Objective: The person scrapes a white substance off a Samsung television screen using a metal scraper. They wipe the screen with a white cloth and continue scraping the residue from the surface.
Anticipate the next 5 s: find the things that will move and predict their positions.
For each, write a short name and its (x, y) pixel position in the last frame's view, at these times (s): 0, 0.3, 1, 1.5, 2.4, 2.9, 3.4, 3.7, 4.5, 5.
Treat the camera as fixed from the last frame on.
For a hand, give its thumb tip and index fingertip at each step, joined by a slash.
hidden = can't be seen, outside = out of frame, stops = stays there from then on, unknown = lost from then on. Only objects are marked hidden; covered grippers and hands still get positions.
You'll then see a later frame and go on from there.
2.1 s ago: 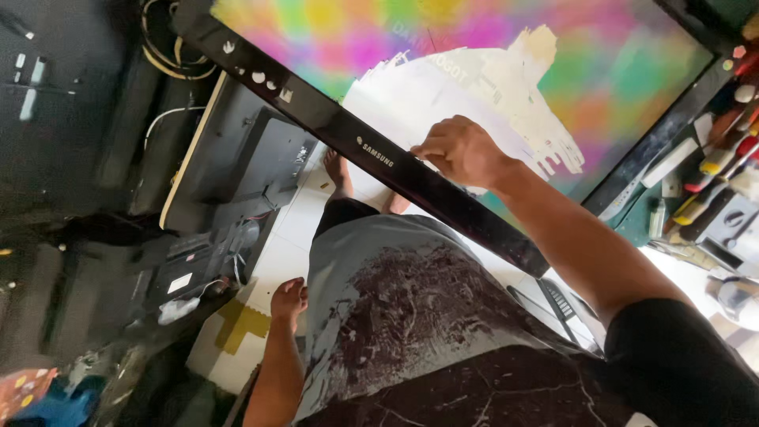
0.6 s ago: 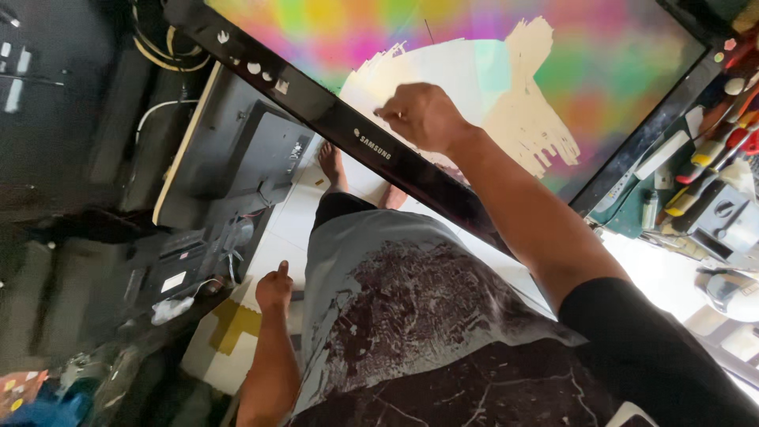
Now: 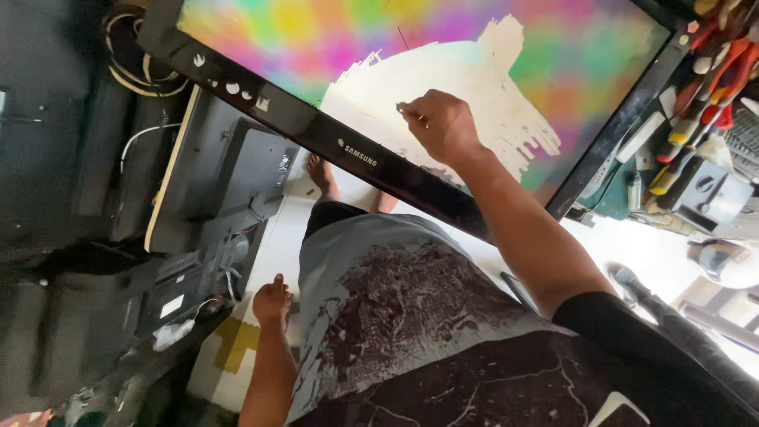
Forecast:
thin metal scraper blade: (402, 108) (393, 123) (386, 128) (391, 81) (429, 116) (419, 138) (418, 143) (414, 152) (445, 172) (452, 176)
left hand: (280, 273)/(286, 295) (277, 256)/(281, 261) (283, 268)/(283, 272) (277, 259)/(278, 264) (278, 264)/(285, 268) (277, 259)/(278, 263) (278, 265)/(280, 269) (278, 263)/(280, 267) (278, 258)/(281, 261) (283, 265)/(282, 273)
right hand: (409, 116)/(408, 117) (400, 129)/(399, 132) (390, 132)/(388, 136) (399, 88)/(394, 87) (433, 124)/(430, 124) (424, 147)/(424, 147) (424, 147)/(423, 150) (422, 155)/(416, 157) (453, 175)/(447, 177) (462, 182)/(456, 180)

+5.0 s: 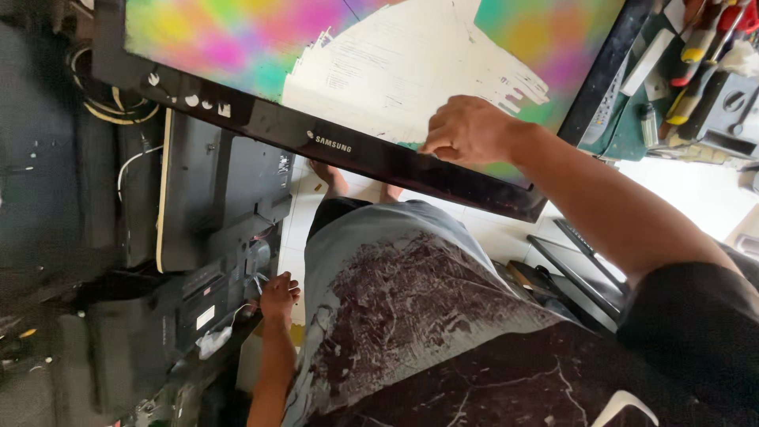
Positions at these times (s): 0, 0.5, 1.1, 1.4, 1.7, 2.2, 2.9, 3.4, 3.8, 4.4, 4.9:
thin metal scraper blade: (422, 149) (485, 42) (482, 91) (457, 102) (432, 82) (427, 57) (424, 74) (400, 45) (388, 50) (388, 45) (369, 24)
crumpled white cloth: outside outside outside outside outside outside outside outside outside outside (243, 0)
left hand: (289, 271)/(289, 280) (300, 275)/(306, 275) (353, 179)/(350, 164) (441, 135)/(420, 110) (414, 117)/(395, 96) (43, 7)/(75, 15) outside outside (374, 33)/(403, 11) (345, 15)/outside (292, 20)/(325, 19)
right hand: (434, 153)/(428, 153) (493, 50)/(494, 37) (492, 87)/(505, 65) (462, 99)/(485, 79) (419, 103)/(444, 72) (416, 69)/(434, 64) (415, 83)/(428, 82) (383, 61)/(413, 49) (379, 58)/(412, 43) (392, 64)/(419, 46) (367, 60)/(395, 46)

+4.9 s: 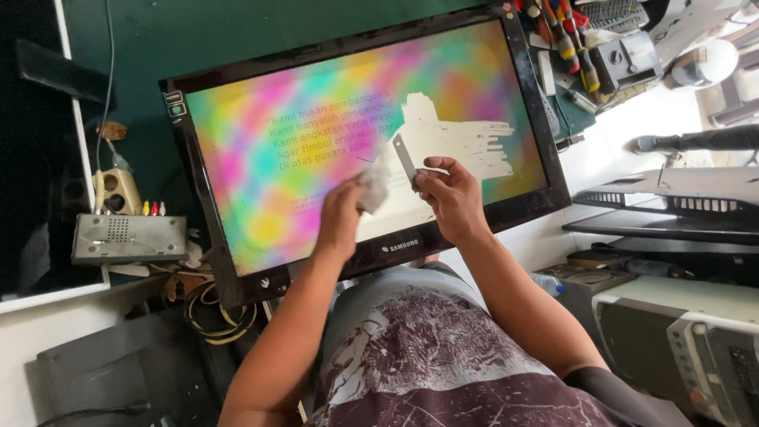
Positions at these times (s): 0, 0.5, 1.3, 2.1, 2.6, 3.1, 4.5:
thin metal scraper blade: (406, 161) (408, 180) (391, 209) (399, 193) (473, 151) (469, 142) (433, 118)
crumpled white cloth: (374, 187) (404, 205) (397, 222) (403, 188) (316, 215) (330, 234) (241, 267)
left hand: (366, 186)/(378, 175) (399, 196)/(404, 185) (394, 209)/(388, 214) (396, 191)/(396, 184) (303, 228)/(296, 213) (322, 229)/(318, 223) (240, 259)/(235, 253)
right hand: (418, 179)/(426, 163) (418, 194)/(430, 177) (411, 200)/(406, 196) (415, 201)/(410, 194) (488, 162)/(482, 154) (468, 141)/(468, 135) (434, 112)/(436, 110)

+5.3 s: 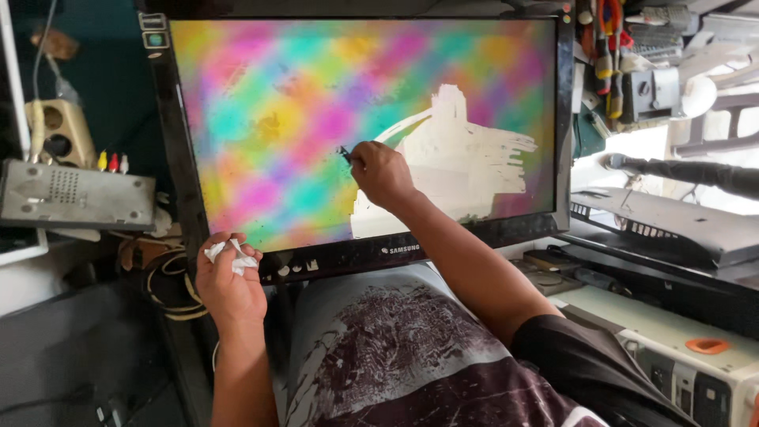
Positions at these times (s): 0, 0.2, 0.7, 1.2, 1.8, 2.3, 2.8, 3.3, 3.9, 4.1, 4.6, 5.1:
thin metal scraper blade: (346, 155) (439, 123) (436, 120) (420, 128) (443, 108) (446, 120) (453, 101) (434, 105) (440, 104) (415, 115) (439, 109) (447, 104)
crumpled white cloth: (234, 255) (229, 258) (233, 257) (232, 270) (232, 276) (226, 278) (224, 269) (218, 267) (223, 264) (226, 267) (229, 268) (227, 275)
left hand: (232, 248)/(225, 237) (228, 249)/(221, 239) (233, 246)/(227, 235) (230, 260)/(223, 249) (231, 266)/(223, 255) (224, 267)/(217, 256) (220, 260)/(213, 250) (216, 258)/(209, 246) (221, 256)/(215, 249) (224, 258)/(218, 252) (232, 261)/(224, 253) (226, 266)/(219, 256)
right hand: (357, 161)/(352, 157) (446, 111)/(444, 107) (437, 113)/(435, 108) (423, 121)/(420, 119) (445, 102)/(447, 97) (448, 116)/(451, 110) (460, 99)/(456, 98) (436, 91)/(435, 92) (440, 85)/(441, 95) (411, 96)/(421, 118) (438, 87)/(439, 98) (453, 92)/(451, 93)

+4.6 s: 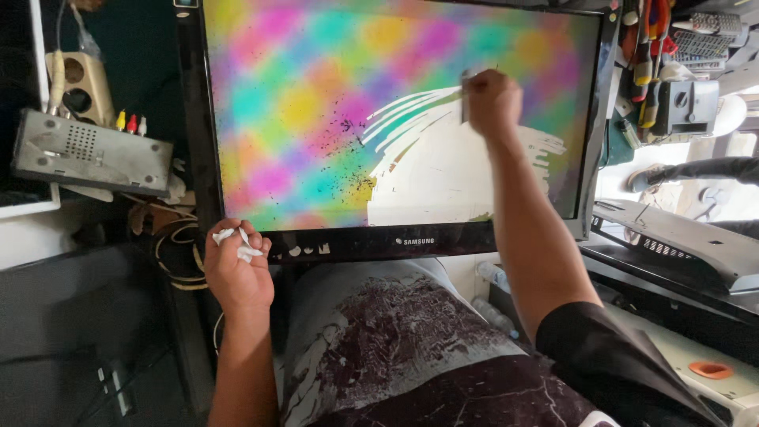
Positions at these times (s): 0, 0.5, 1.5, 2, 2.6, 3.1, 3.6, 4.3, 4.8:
thin metal scraper blade: (465, 96) (473, 93) (467, 84) (458, 87) (363, 122) (399, 111) (410, 115) (369, 124) (402, 112)
crumpled white cloth: (240, 243) (236, 250) (222, 262) (225, 256) (242, 253) (251, 254) (252, 254) hidden hidden
left hand: (242, 237)/(236, 228) (236, 241)/(230, 231) (225, 258)/(217, 250) (219, 245)/(221, 236) (229, 236)/(227, 222) (238, 247)/(224, 228) (248, 249)/(234, 229) (253, 238)/(241, 221) (244, 246)/(229, 231)
right hand: (467, 73)/(466, 85) (481, 80)/(478, 81) (474, 63)/(473, 74) (464, 74)/(467, 73) (359, 120)/(360, 119) (399, 104)/(400, 102) (409, 112)/(411, 110) (368, 124)/(368, 121) (402, 108)/(403, 109)

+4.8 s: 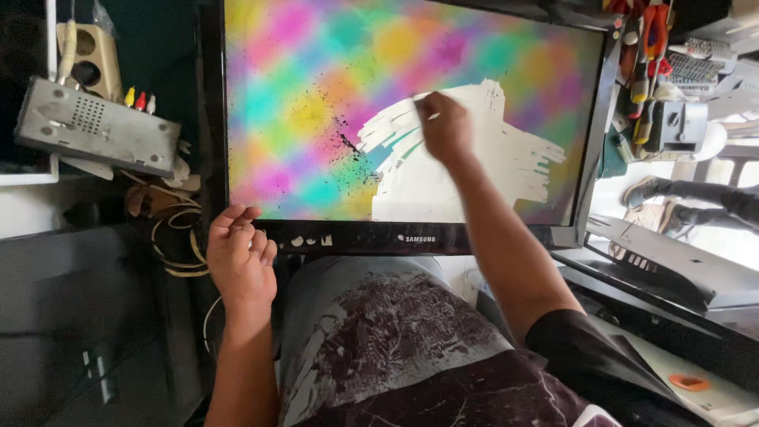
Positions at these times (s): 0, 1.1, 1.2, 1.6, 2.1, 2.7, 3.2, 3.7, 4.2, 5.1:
thin metal scraper blade: (420, 110) (486, 93) (460, 105) (494, 102) (490, 104) (462, 126) (416, 167) (441, 171) (466, 187) (485, 198)
crumpled white cloth: hidden hidden hidden hidden hidden (251, 245) (281, 251) (341, 239) (445, 225) (464, 181)
left hand: (253, 225)/(241, 208) (252, 230)/(240, 212) (257, 230)/(244, 212) (256, 224)/(244, 207) (254, 228)/(244, 209) (244, 229)/(237, 216) (274, 227)/(267, 214) (339, 241)/(332, 217) (447, 228)/(441, 209) (460, 180)/(459, 172)
right hand: (420, 107)/(421, 108) (487, 91)/(491, 86) (466, 99)/(463, 98) (497, 94)/(501, 91) (495, 98)/(497, 97) (467, 124)/(463, 118) (421, 178)/(415, 171) (450, 181)/(443, 167) (474, 186)/(469, 170) (492, 208)/(488, 184)

